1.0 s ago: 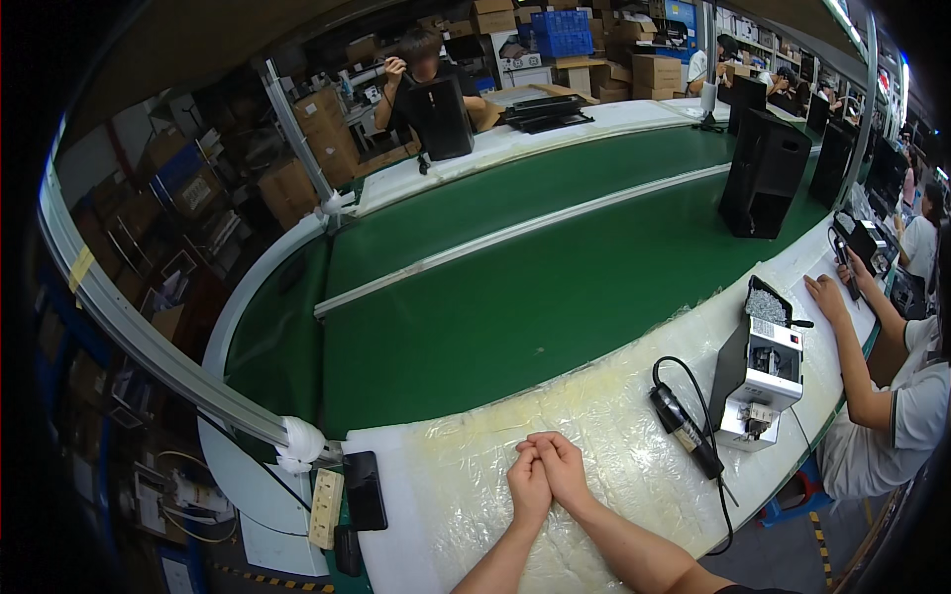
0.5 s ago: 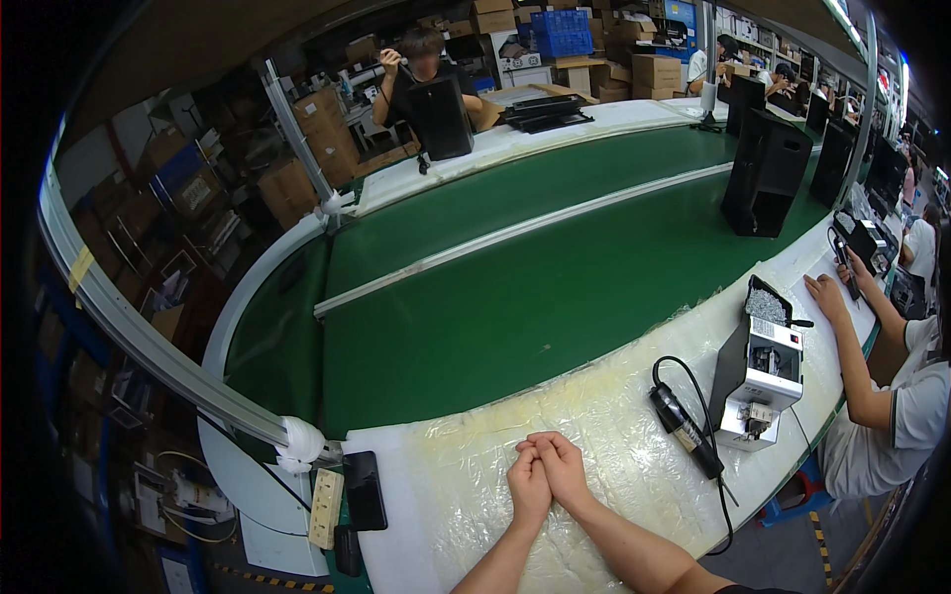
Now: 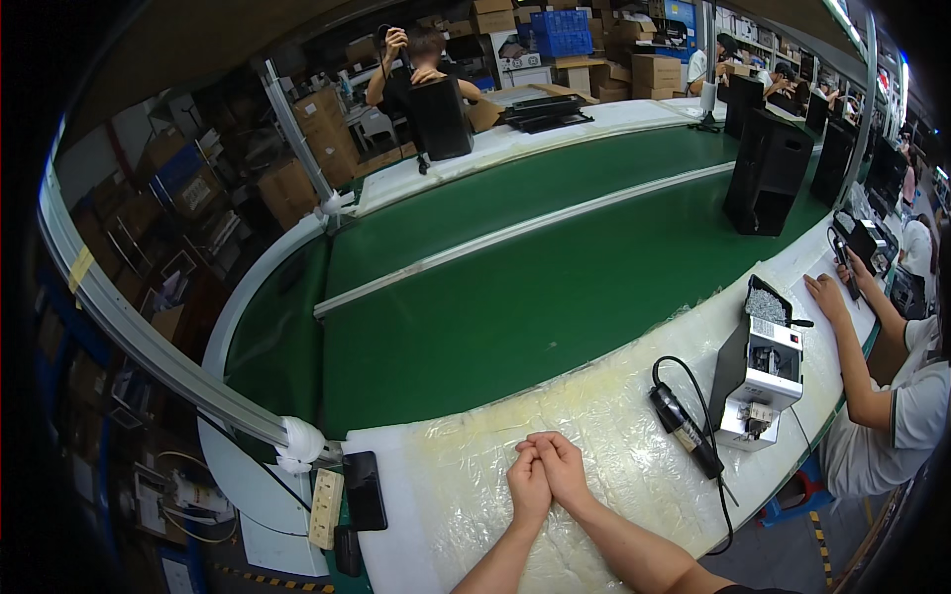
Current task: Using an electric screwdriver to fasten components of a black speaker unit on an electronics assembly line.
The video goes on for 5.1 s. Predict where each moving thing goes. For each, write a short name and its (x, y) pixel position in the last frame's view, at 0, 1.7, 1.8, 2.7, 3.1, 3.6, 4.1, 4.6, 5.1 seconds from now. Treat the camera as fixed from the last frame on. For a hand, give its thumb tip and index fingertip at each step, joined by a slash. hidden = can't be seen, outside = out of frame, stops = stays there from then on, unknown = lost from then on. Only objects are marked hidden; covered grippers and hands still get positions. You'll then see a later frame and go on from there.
left hand: (539, 454)/(549, 455) (539, 455)/(548, 456) (539, 455)/(548, 456) (539, 455)/(548, 455) (538, 456)/(548, 457) (539, 454)/(548, 448) (557, 445)/(566, 447) (599, 405)/(588, 396) (553, 446)/(561, 449)

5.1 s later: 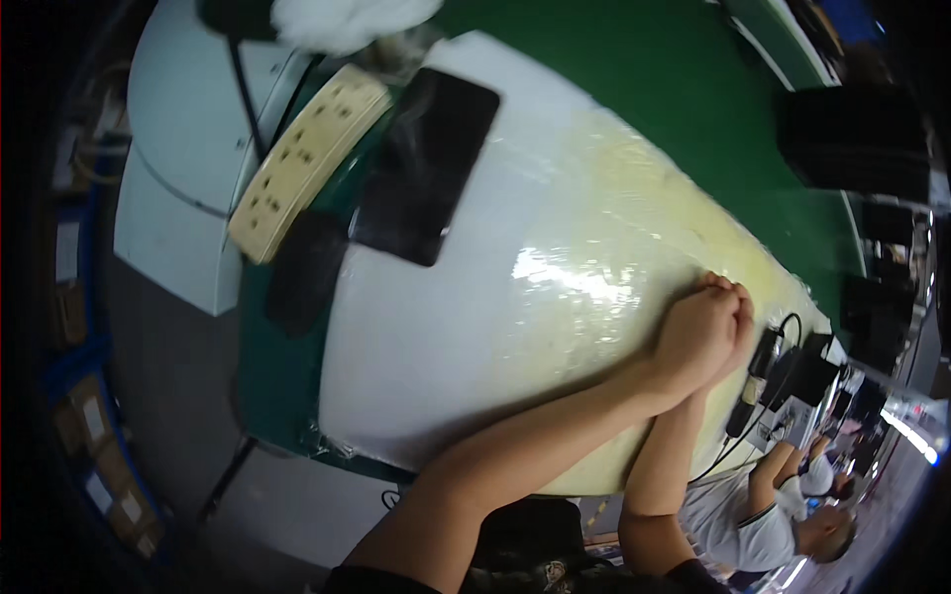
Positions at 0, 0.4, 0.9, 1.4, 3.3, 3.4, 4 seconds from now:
left hand: (734, 299)/(731, 306) (693, 295)/(699, 293) (707, 280)/(710, 285) (710, 285)/(711, 290) (668, 263)/(667, 280) (667, 260)/(665, 277) (654, 255)/(658, 255)
right hand: (739, 316)/(721, 299) (713, 284)/(694, 271) (724, 264)/(700, 255) (724, 274)/(702, 257) (674, 255)/(659, 242) stops

